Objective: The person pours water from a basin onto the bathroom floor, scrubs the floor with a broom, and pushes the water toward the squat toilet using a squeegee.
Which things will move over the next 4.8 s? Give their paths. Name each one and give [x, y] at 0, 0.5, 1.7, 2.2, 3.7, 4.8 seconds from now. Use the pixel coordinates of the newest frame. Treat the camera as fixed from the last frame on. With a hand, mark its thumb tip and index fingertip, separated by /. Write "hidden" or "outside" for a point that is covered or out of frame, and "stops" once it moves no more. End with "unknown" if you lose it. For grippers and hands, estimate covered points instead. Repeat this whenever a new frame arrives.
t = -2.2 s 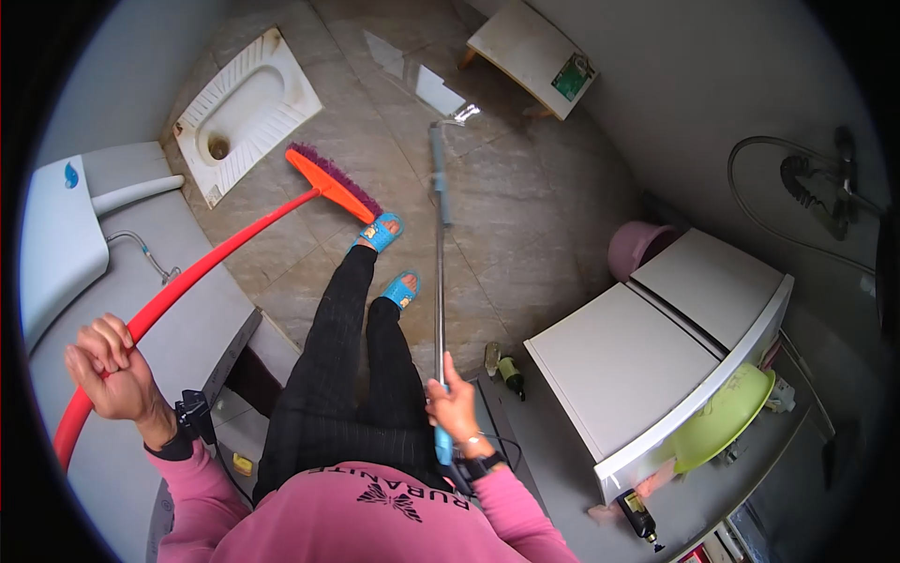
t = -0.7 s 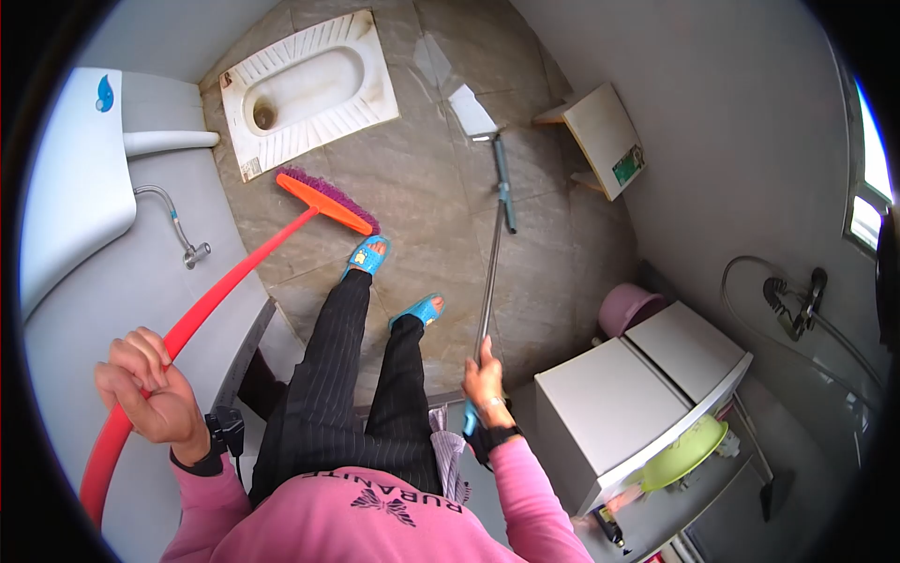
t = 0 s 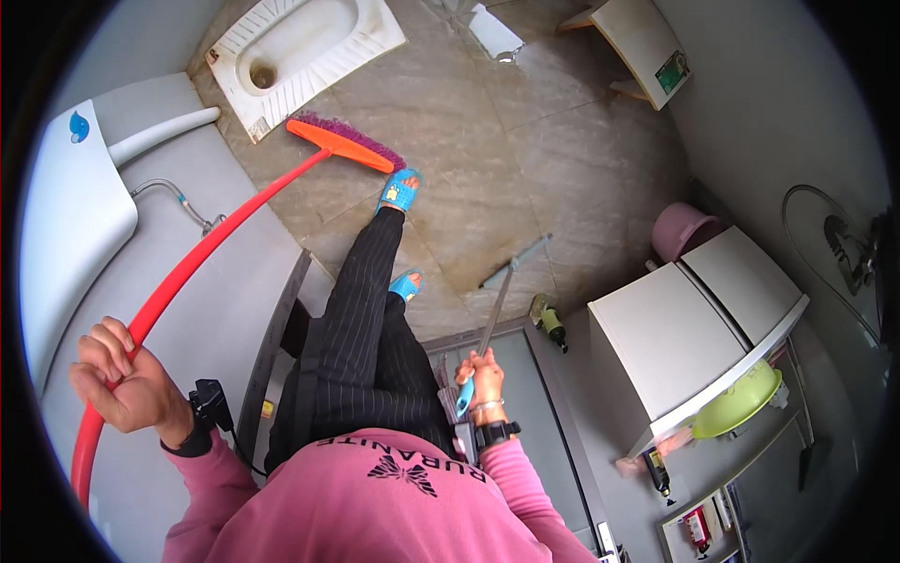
red broom with purple bristles: [225, 228] [215, 201] [164, 257] [264, 228] [216, 244] [216, 227]
squeegee with metal pole and blue grip: [494, 317] [454, 243] [620, 171] [635, 216] outside outside
left hand: [77, 367]/[109, 386] [47, 315]/[82, 335] [83, 383]/[113, 394] [140, 425]/[173, 432] [132, 416]/[157, 419] [187, 441]/[220, 441]
right hand: [471, 350]/[484, 341] [460, 369]/[476, 332] [623, 275]/[639, 248] [645, 310]/[655, 277] [640, 14]/outside outside

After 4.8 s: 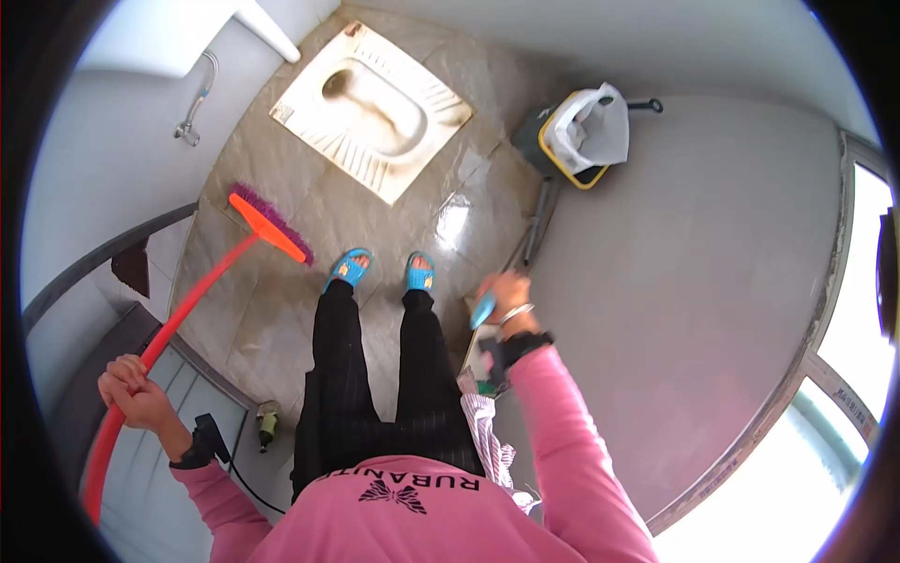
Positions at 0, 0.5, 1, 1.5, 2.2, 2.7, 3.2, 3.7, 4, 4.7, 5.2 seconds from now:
red broom with purple bristles: [201, 289] [234, 461] [279, 486] [293, 469] [293, 484] [314, 549] outside [339, 556] [340, 551] [354, 558] [349, 556]
squeegee with metal pole and blue grip: [517, 256] [490, 285] [501, 330] [443, 257] [419, 278] [373, 399] [344, 485] [317, 417] [316, 337] [352, 383] [424, 305]
left hand: [107, 367]/[125, 385] outside [230, 514]/[249, 520] [254, 501]/[268, 506] [262, 529]/[276, 530] outside outside outside outside outside outside
right hand: [486, 277]/[487, 277] [516, 371]/[517, 334] [544, 422]/[547, 394] [473, 341]/[479, 320] [463, 360]/[466, 340] [438, 463]/[433, 436] [351, 482]/[354, 483] [345, 408]/[347, 416] [363, 340]/[368, 351] [388, 361]/[391, 367] [516, 345]/[507, 322]

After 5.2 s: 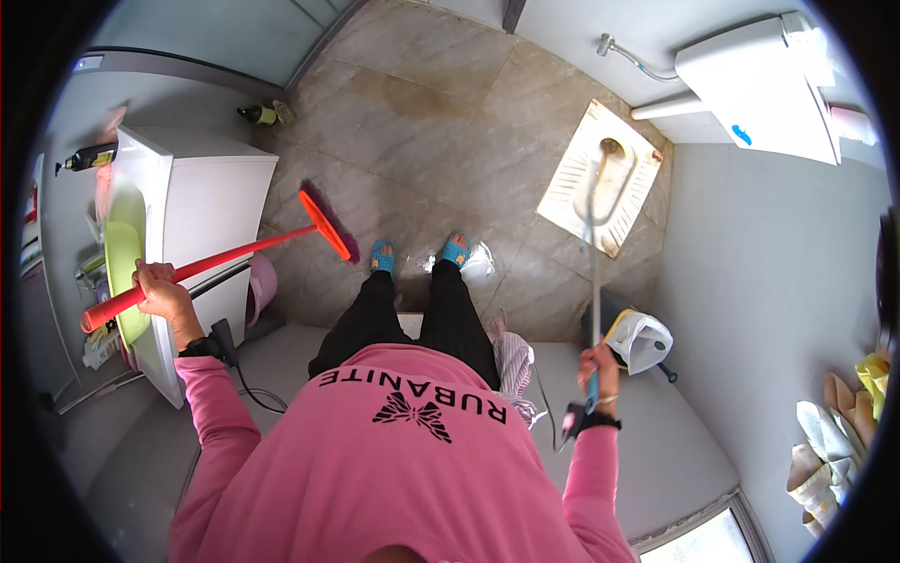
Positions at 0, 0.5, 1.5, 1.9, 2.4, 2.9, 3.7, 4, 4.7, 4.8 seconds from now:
red broom with purple bristles: [228, 255] [202, 273] [145, 216] [153, 210] [208, 228] [214, 232] [197, 219] [197, 223] [185, 189] [183, 188]
squeegee with metal pole and blue grip: [595, 274] [552, 292] [263, 97] [261, 106] [273, 117] [276, 129] [293, 89] [291, 73] [393, 58] [415, 58]
left hand: [142, 254]/[151, 274] [128, 291]/[139, 306] [101, 252]/[105, 261] [102, 254]/[108, 259] [109, 289]/[119, 297] [109, 294]/[118, 298] [104, 273]/[114, 279] [105, 281]/[116, 285] [101, 229]/[109, 234] [100, 225]/[109, 232]
right hand: [598, 344]/[597, 333] [561, 337]/[562, 325] [297, 86]/[294, 89] [295, 96]/[296, 99] [301, 106]/[305, 110] [301, 129]/[299, 132] [335, 82]/[331, 84] [330, 51]/[332, 50] [457, 62]/[459, 66] [481, 65]/[481, 69]

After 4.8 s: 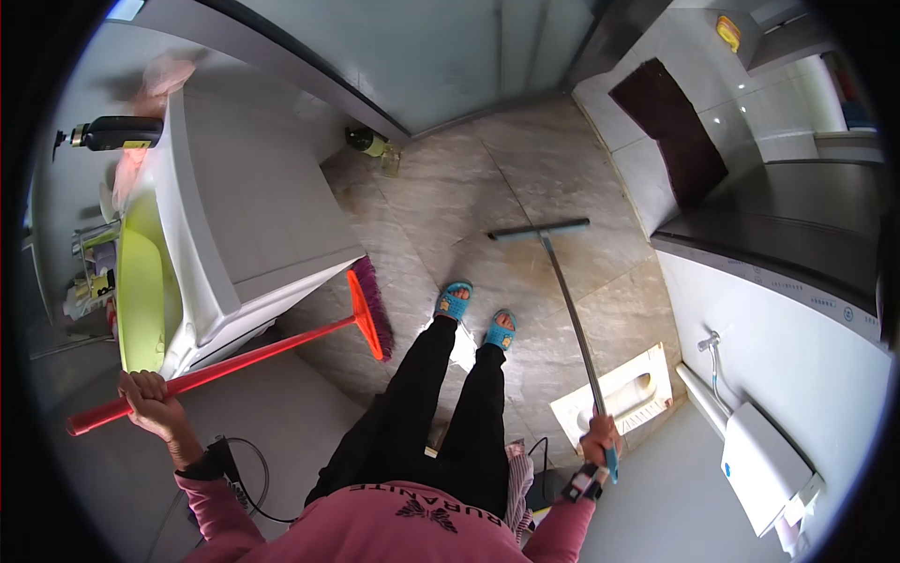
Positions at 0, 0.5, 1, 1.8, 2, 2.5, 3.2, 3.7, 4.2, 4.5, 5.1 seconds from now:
red broom with purple bristles: [250, 358] [251, 351] [264, 353] [318, 355] [337, 361] [319, 381] [329, 457] [324, 490] [324, 492] [352, 468] [440, 421]
squeegee with metal pole and blue grip: [577, 324] [578, 363] [497, 221] [581, 213] [615, 279] [630, 406] [494, 393] [582, 490] [467, 477] [506, 484] [611, 492]
left hand: [122, 369]/[139, 393] [132, 364]/[146, 388] [134, 378]/[153, 403] [162, 382]/[186, 407] [174, 369]/[194, 396] [186, 341]/[196, 360] [229, 464]/[234, 474] [247, 491]/[252, 499] [211, 508]/[220, 517] [285, 458]/[283, 474] [482, 384]/[460, 394]
right hand: [616, 413]/[613, 419] [588, 456]/[578, 466] [544, 272]/[531, 273] [610, 278]/[608, 281] [631, 357]/[630, 361] [612, 457]/[609, 459] [506, 427]/[504, 435] [564, 520]/[558, 523] [474, 504]/[470, 494] [511, 517]/[508, 513] [576, 537]/[572, 532]

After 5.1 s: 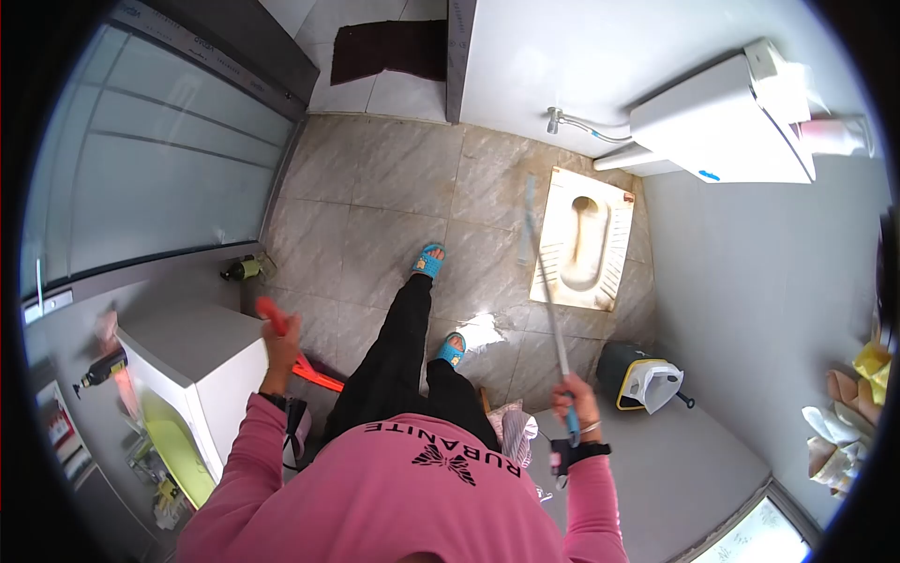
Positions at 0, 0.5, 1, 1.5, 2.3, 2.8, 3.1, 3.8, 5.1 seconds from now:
red broom with purple bristles: [288, 352] [263, 252] [340, 60] [491, 50] [568, 70] [589, 71] [593, 68] [570, 49] [570, 49]
squeegee with metal pole and blue grip: [548, 303] [477, 190] [595, 229] [578, 363] [580, 424] [556, 389] [601, 299] [609, 368] [563, 395]
left hand: [293, 311]/[287, 327] [245, 199]/[243, 219] outside/[295, 15] outside [606, 27]/[593, 21] [627, 31]/[620, 29] [632, 35]/[622, 27] [560, 119]/[552, 113] [448, 169]/[437, 175]
right hand: [568, 372]/[559, 372] [529, 213]/[531, 218] [600, 269]/[597, 265] [574, 418]/[568, 408] [562, 439]/[562, 438] [546, 394]/[543, 396] [586, 282]/[582, 287] [558, 426]/[550, 422] [494, 458]/[489, 450]

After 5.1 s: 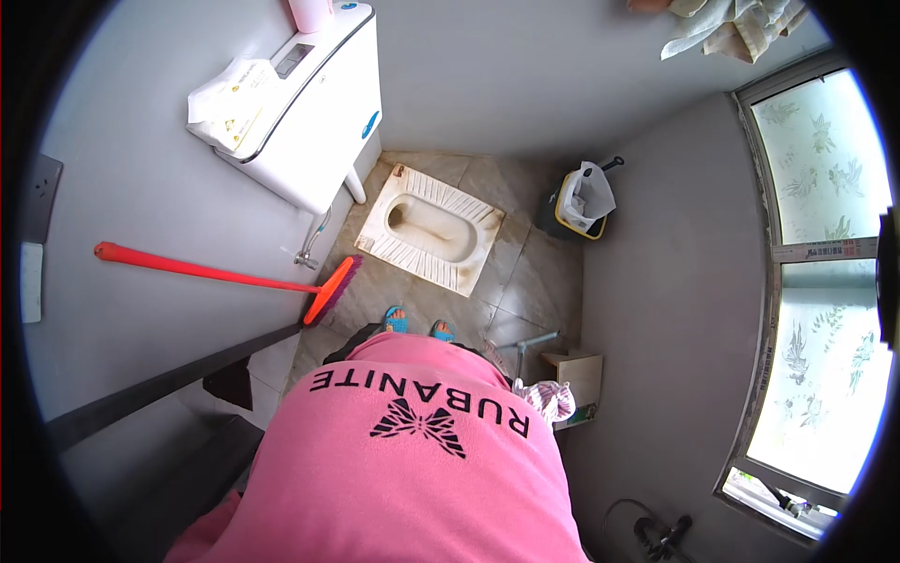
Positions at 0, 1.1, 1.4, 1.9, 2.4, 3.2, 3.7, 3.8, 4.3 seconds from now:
squeegee with metal pole and blue grip: [520, 363] [580, 300] [542, 277] [543, 268] [574, 270] [543, 263] [491, 193] [481, 179] [427, 186]
left hand: [317, 444]/[322, 444] [326, 395]/[326, 407] [371, 371]/[371, 382] [371, 371]/[371, 378] [378, 373]/[378, 381] [381, 369]/[380, 378] [383, 369]/[388, 383] [384, 372]/[390, 385] [383, 378]/[390, 393]
right hand: [541, 442]/[532, 443] [583, 317]/[584, 320] [529, 298]/[529, 306] [566, 303]/[564, 296] [577, 295]/[580, 299] [552, 296]/[555, 285] [521, 232]/[517, 213] [506, 207]/[501, 190] [452, 224]/[451, 209]

